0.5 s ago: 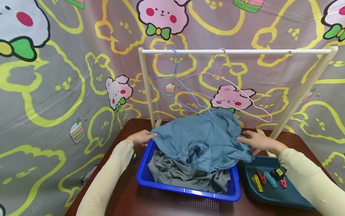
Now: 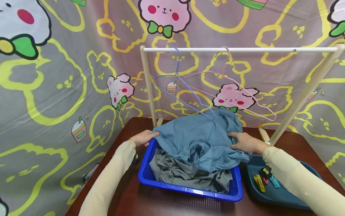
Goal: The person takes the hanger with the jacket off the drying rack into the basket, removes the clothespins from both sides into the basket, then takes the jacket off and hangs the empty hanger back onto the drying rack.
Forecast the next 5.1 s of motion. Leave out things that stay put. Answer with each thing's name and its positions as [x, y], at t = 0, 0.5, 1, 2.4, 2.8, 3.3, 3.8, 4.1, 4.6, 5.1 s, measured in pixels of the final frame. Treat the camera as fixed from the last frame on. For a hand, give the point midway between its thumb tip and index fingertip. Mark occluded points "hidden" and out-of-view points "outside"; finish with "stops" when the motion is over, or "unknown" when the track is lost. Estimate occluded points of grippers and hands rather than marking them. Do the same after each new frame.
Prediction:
blue-gray jacket: [204, 140] [203, 140] [202, 143] [214, 146] [212, 148] [210, 150] [208, 150] [208, 150] [209, 150] [210, 151]
left hand: [155, 138] [154, 138] [154, 137] [191, 160] [192, 164] [190, 126] [188, 129] [183, 129] [179, 131] [179, 125]
right hand: [228, 141] [231, 139] [214, 150] [215, 177] [225, 147] [238, 141] [229, 141] [235, 136] [233, 129] [214, 163]

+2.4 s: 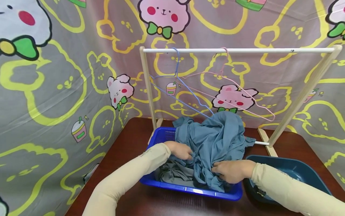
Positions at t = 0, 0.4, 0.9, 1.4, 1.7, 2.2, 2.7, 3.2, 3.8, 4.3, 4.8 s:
blue-gray jacket: [213, 146] [212, 149] [210, 150] [208, 150] [208, 150] [209, 151] [210, 152] [210, 152] [210, 151] [210, 152] [213, 152]
left hand: [190, 160] [191, 164] [190, 126] [187, 130] [182, 129] [179, 131] [179, 126] [181, 141] [189, 155] [186, 155] [202, 151]
right hand: [215, 177] [224, 147] [237, 141] [228, 141] [235, 137] [232, 129] [214, 163] [213, 168] [212, 168] [224, 142] [236, 140]

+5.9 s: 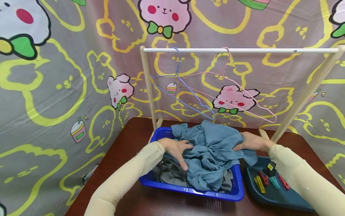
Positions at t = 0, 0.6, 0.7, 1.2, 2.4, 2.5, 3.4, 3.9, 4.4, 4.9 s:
blue-gray jacket: [212, 151] [210, 151] [210, 151] [206, 150] [211, 152] [211, 153] [212, 151] [206, 157] stops
left hand: [192, 158] [194, 161] [194, 160] [196, 147] [196, 158] [195, 158] [194, 154] [193, 145] [199, 126] [198, 136]
right hand: [232, 143] [236, 138] [235, 137] [222, 158] [232, 124] [228, 126] [222, 133] [212, 169] [213, 182] [215, 183]

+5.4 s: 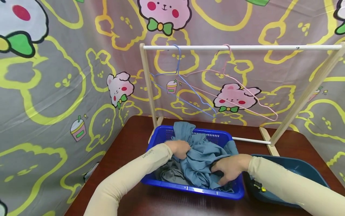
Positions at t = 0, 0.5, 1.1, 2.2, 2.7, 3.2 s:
left hand: [186, 155] [187, 156] [182, 128] [187, 162] [188, 158] [187, 155]

